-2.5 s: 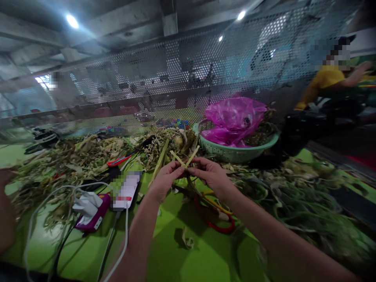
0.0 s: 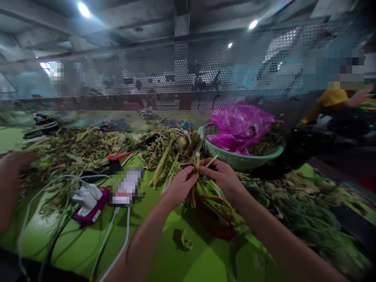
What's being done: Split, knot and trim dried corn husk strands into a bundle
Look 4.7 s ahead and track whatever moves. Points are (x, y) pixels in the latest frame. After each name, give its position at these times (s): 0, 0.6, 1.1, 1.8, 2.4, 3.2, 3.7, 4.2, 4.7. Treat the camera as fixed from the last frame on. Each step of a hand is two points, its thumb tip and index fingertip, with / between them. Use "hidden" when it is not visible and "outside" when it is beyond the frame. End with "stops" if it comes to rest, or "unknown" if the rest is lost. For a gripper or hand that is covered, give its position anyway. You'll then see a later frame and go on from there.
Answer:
knotted corn husk strands: (197, 169) (192, 171) (188, 168) (182, 169) (182, 169) (190, 170) (189, 169) (185, 170) (193, 168)
left hand: (200, 175)/(204, 176) (194, 170)/(194, 173) (188, 166)/(187, 173) (184, 167)/(184, 167) (187, 170)/(187, 170) (192, 173)/(193, 167) (188, 169)/(188, 167) (186, 171)/(188, 168) (197, 179)/(197, 176)
right hand: (200, 166)/(200, 165) (200, 162)/(199, 167) (193, 171)/(197, 175) (190, 181)/(181, 176) (188, 183)/(182, 184) (195, 169)/(196, 168) (195, 168)/(196, 166) (192, 176)/(189, 169) (197, 169)/(198, 168)

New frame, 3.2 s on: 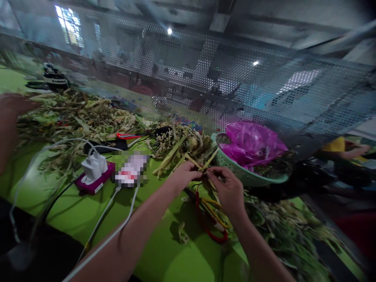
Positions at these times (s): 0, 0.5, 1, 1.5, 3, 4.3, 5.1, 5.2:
left hand: (206, 175)/(207, 169) (201, 170)/(200, 168) (197, 171)/(200, 169) (207, 181)/(207, 178) (202, 175)/(202, 178) (205, 178)/(206, 183) (205, 176)/(199, 169) (206, 176)/(201, 169)
right hand: (209, 172)/(209, 171) (209, 171)/(208, 169) (204, 178)/(202, 170) (210, 172)/(210, 171) (207, 178)/(201, 174) (209, 176)/(209, 173) (211, 173)/(208, 175) (211, 174)/(207, 175)

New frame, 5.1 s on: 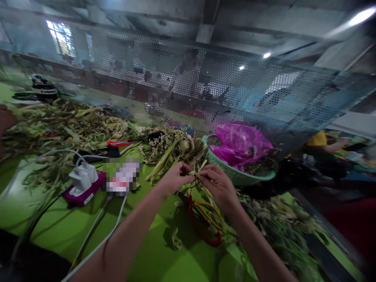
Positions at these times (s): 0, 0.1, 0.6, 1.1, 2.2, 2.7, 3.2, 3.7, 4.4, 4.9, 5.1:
left hand: (196, 178)/(190, 172) (196, 178)/(191, 172) (196, 177)/(196, 174) (199, 180)/(197, 177) (195, 178)/(197, 176) (199, 179)/(197, 176) (199, 177)/(197, 178) (195, 169)/(190, 172) (194, 171)/(191, 172) (193, 173)/(191, 174) (194, 171)/(189, 174)
right hand: (200, 175)/(198, 177) (200, 176)/(198, 178) (201, 175)/(199, 180) (201, 175)/(204, 178) (204, 176)/(203, 177) (205, 177)/(204, 177) (201, 175)/(205, 173) (193, 178)/(197, 181) (201, 173)/(203, 178) stops

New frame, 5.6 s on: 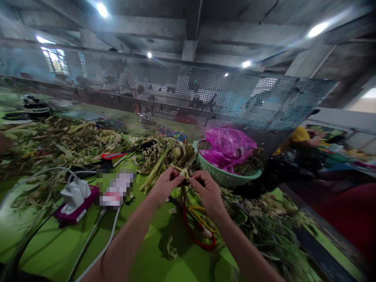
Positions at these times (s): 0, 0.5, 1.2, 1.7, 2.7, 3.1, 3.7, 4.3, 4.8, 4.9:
knotted corn husk strands: (185, 174) (186, 176) (192, 181) (187, 175) (187, 176) (187, 177) (187, 178) (194, 183) stops
left hand: (185, 175)/(178, 178) (183, 175)/(177, 177) (192, 183)/(184, 184) (187, 176)/(183, 178) (185, 176)/(187, 184) (187, 175)/(186, 180) (187, 176)/(186, 180) (193, 182)/(194, 186) (192, 186)/(196, 187) (192, 187)/(197, 187)
right hand: (191, 178)/(193, 182) (192, 178)/(194, 182) (199, 172)/(199, 176) (189, 178)/(191, 184) (189, 180)/(191, 184) (189, 180)/(192, 185) (191, 178)/(189, 180) (201, 174)/(202, 178) (195, 177)/(192, 177) (193, 179)/(193, 179)

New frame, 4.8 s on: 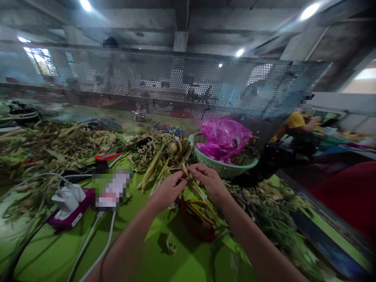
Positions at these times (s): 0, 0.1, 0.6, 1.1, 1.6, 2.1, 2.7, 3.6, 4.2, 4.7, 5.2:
left hand: (188, 180)/(193, 181) (188, 181)/(193, 181) (190, 180)/(193, 180) (183, 174)/(184, 176) (185, 173)/(184, 175) (184, 174)/(182, 173) (191, 184)/(189, 179) (187, 176)/(186, 174) (186, 176)/(183, 171) (184, 184)/(182, 180) (184, 183)/(188, 173)
right hand: (191, 171)/(188, 171) (188, 173)/(188, 173) (192, 168)/(193, 167) (187, 174)/(186, 177) (185, 176)/(187, 182) (186, 175)/(188, 180) (189, 173)/(190, 174) (186, 175)/(187, 179) (185, 176)/(184, 177) (187, 175)/(189, 178) (193, 169)/(193, 172)

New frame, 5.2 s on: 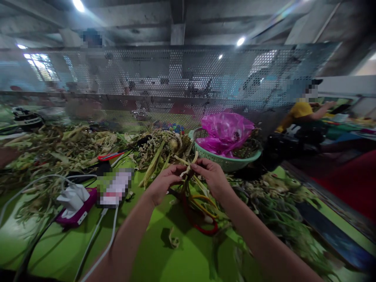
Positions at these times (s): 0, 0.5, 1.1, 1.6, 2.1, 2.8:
knotted corn husk strands: (189, 167) (185, 167) (180, 169) (187, 170) stops
left hand: (184, 178)/(188, 169) (182, 169)/(183, 169) (181, 168)/(181, 168) (188, 173)/(186, 170) stops
right hand: (192, 164)/(193, 168) (192, 166)/(190, 163) (185, 175)/(180, 171) (192, 165)/(193, 168) (189, 166)/(191, 167) (191, 165)/(189, 164)

